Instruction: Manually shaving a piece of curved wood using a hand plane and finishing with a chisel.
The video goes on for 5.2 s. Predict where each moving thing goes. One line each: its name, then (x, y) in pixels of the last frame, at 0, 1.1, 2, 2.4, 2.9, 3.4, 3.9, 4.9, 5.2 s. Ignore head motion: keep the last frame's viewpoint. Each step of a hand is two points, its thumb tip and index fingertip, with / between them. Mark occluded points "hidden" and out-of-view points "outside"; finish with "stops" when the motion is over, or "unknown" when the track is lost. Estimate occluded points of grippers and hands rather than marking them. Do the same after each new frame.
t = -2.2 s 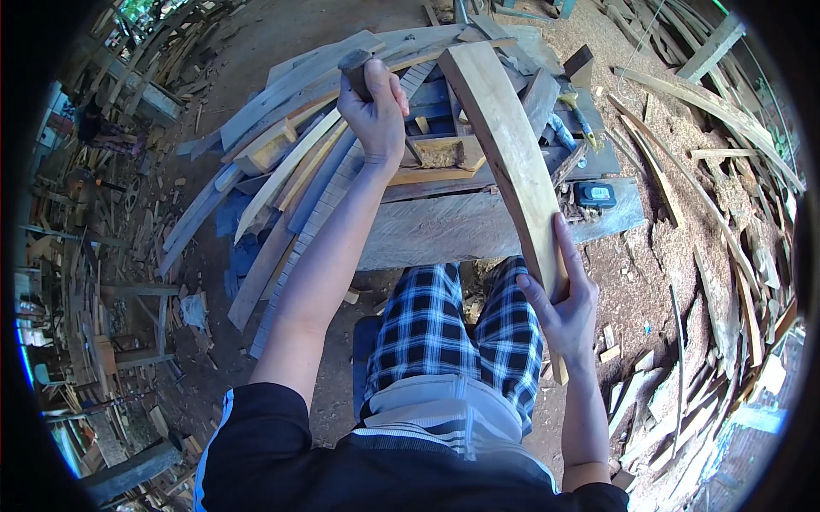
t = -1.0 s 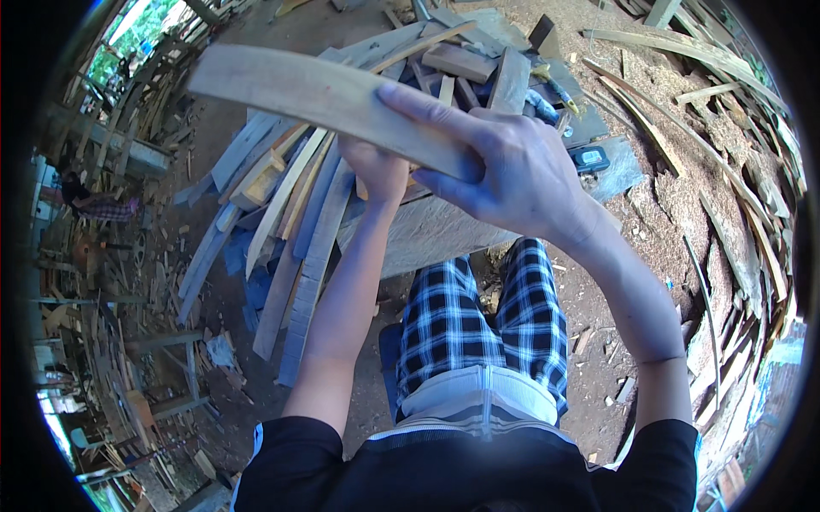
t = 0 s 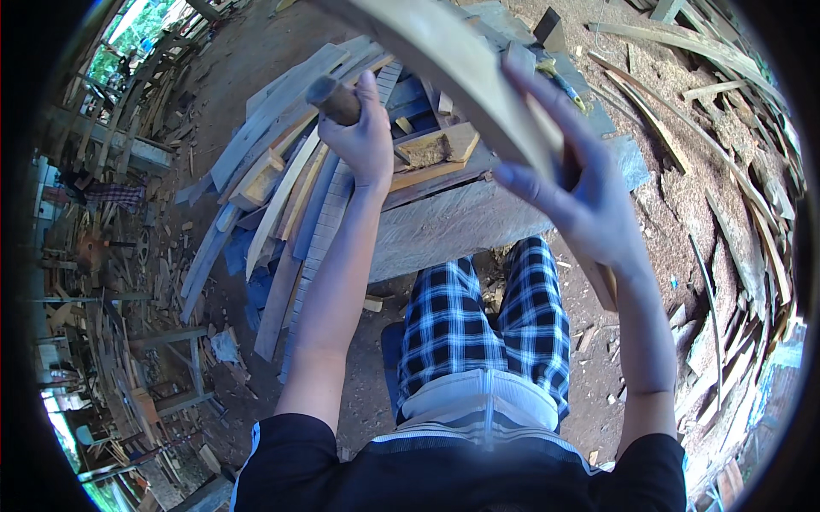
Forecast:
wooden-handled chisel: (352, 118) (317, 152) (358, 94) (372, 69) (374, 70) (385, 80) (334, 93) (367, 81) (368, 80)
curved pale wooden batten: (512, 122) (492, 132) (498, 136) (528, 59) (476, 22) (445, 63) (502, 147) (469, 20) (429, 32)
left hand: (358, 79)/(361, 103) (278, 121)/(286, 136) (355, 44)/(363, 71) (390, 43)/(380, 52) (398, 49)/(382, 49) (405, 58)/(385, 48) (345, 61)/(332, 76) (388, 63)/(373, 60) (389, 64)/(375, 66)
right hand: (490, 179)/(503, 73) (495, 195)/(513, 117) (507, 198)/(528, 120) (475, 89)/(496, 0) (401, 39)/outside (425, 103)/(414, 28) (490, 170)/(503, 117) (384, 25)/outside (401, 53)/outside

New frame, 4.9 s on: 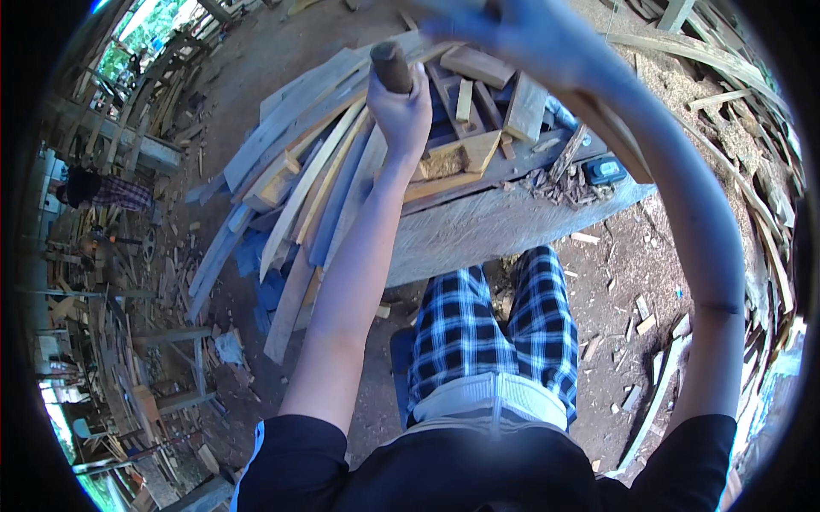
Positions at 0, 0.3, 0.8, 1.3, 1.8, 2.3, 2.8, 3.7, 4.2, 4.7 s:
wooden-handled chisel: (397, 84) (398, 84) (394, 87) (346, 120) (412, 91) (401, 92) (423, 94) (401, 105) (397, 81) (432, 79)
curved pale wooden batten: (506, 32) (467, 41) (508, 95) (504, 182) (507, 185) (515, 176) (478, 68) (522, 125) (510, 179) (521, 169)
left hand: (419, 68)/(404, 64) (419, 69)/(405, 70) (418, 73)/(400, 67) (351, 84)/(342, 101) (434, 67)/(423, 75) (425, 69)/(413, 81) (454, 76)/(431, 60) (421, 81)/(411, 87) (419, 54)/(408, 70) (449, 62)/(437, 71)
right hand: (428, 31)/outside (440, 60)/(429, 4) (489, 124)/(490, 64) (495, 202)/(505, 155) (498, 205)/(508, 158) (504, 185)/(517, 142) (462, 97)/(450, 24) (499, 140)/(510, 92) (497, 188)/(513, 148) (503, 173)/(518, 133)

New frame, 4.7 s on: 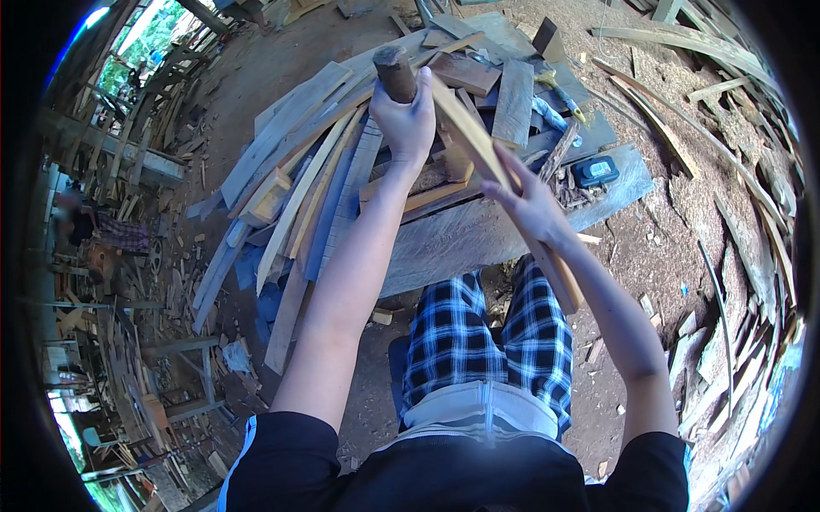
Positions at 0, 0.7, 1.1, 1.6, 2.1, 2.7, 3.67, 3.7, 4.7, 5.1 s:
wooden-handled chisel: (402, 92) (402, 94) (397, 104) (340, 131) (342, 122) (373, 111) (367, 97) (366, 98) (328, 146) (358, 115)
curved pale wooden batten: (500, 177) (449, 72) (445, 91) (486, 186) (481, 187) (488, 189) (415, 63) (416, 51) (490, 188) (483, 188)
left hand: (418, 73)/(407, 83) (423, 76)/(410, 78) (422, 82)/(406, 73) (339, 95)/(336, 111) (349, 82)/(344, 101) (393, 85)/(386, 98) (394, 72)/(381, 71) (391, 77)/(380, 77) (319, 109)/(314, 123) (372, 79)/(356, 92)
right hand: (479, 183)/(496, 139) (433, 98)/(423, 28) (437, 125)/(433, 46) (472, 202)/(490, 156) (471, 208)/(488, 158) (472, 205)/(490, 158) (386, 99)/(379, 29) (381, 99)/(378, 27) (471, 202)/(487, 152) (471, 204)/(486, 155)

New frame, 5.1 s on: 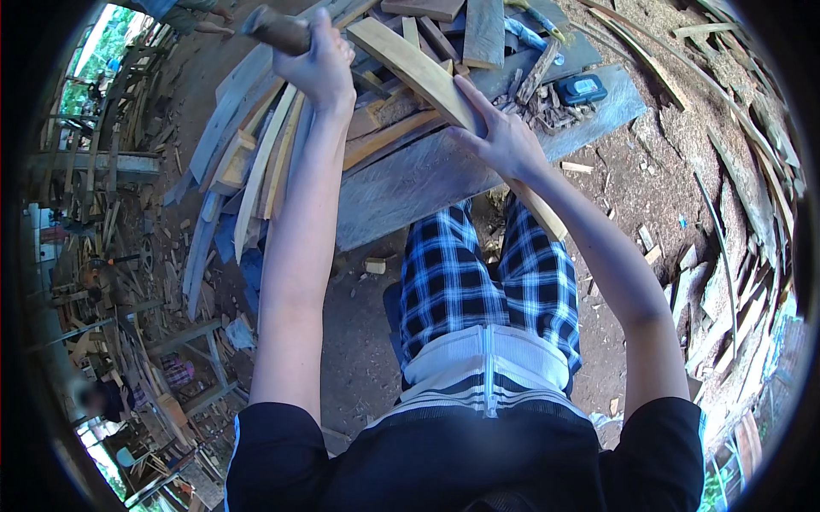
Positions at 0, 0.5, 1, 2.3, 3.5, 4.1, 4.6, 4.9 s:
wooden-handled chisel: (314, 51) (348, 23) (329, 31) (302, 65) (342, 31) (327, 48) (313, 16) (328, 12)
curved pale wooden batten: (464, 113) (498, 91) (574, 32) (467, 114) (608, 67) (487, 85) (480, 120) (484, 118)
left hand: (325, 13)/(309, 29) outside/(359, 8) (349, 3)/(335, 7) (307, 27)/(302, 46) (359, 3)/(344, 10) (335, 11)/(324, 23) outside outside
right hand: (451, 131)/(464, 79) (455, 86)/(469, 42) outside (452, 131)/(462, 81) outside (446, 91)/(459, 41) (456, 125)/(467, 81) (459, 124)/(468, 82)

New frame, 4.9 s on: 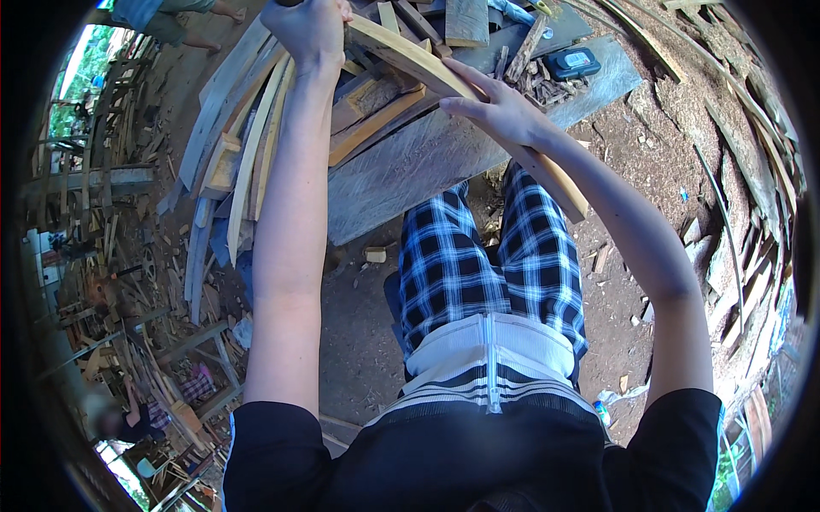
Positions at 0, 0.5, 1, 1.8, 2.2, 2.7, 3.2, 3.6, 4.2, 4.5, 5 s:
wooden-handled chisel: (295, 5) (313, 2) outside (288, 40) (303, 0) (317, 3) (331, 6) (287, 47) hidden hidden hidden
curved pale wooden batten: (470, 99) (532, 35) (564, 67) (461, 98) (466, 98) (539, 36) (557, 80) (456, 88) (465, 101) (470, 104) (485, 87)
left hand: outside outside outside outside/(274, 15) outside outside outside (281, 16)/(281, 27) outside outside outside

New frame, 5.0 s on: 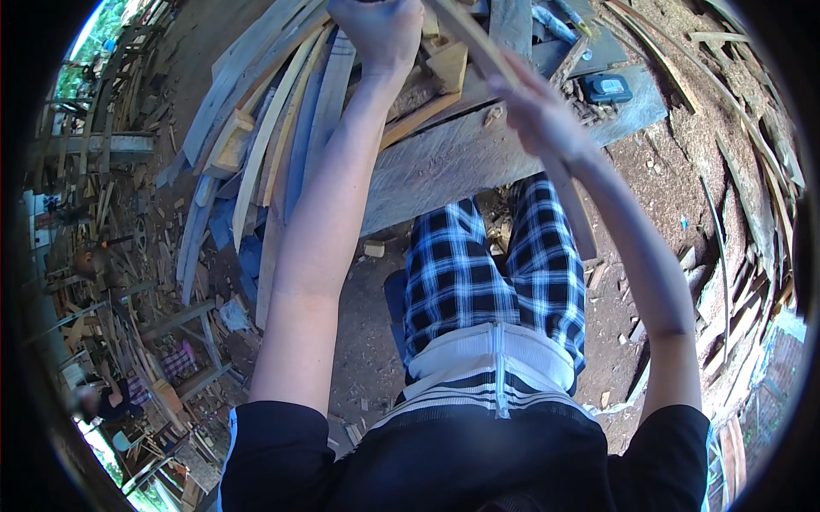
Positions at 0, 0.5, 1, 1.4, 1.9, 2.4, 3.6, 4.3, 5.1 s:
wooden-handled chisel: hidden outside outside (309, 42) (326, 41) (291, 61) (296, 52) (272, 108) (308, 41)
curved pale wooden batten: (523, 100) (662, 134) (593, 82) (489, 109) (485, 109) (486, 109) (366, 8) (404, 69) (500, 93)
left hand: outside outside outside (287, 5)/(293, 22) (346, 5)/(337, 21) (278, 9)/(282, 36) (338, 12)/(264, 20) (251, 64)/(215, 87) outside/(300, 9)
right hand: (489, 82)/(494, 49) outside (511, 10)/outside (469, 124)/(488, 73) (468, 123)/(489, 75) (469, 124)/(489, 79) (379, 63)/outside (398, 113)/(391, 21) (481, 112)/(502, 63)

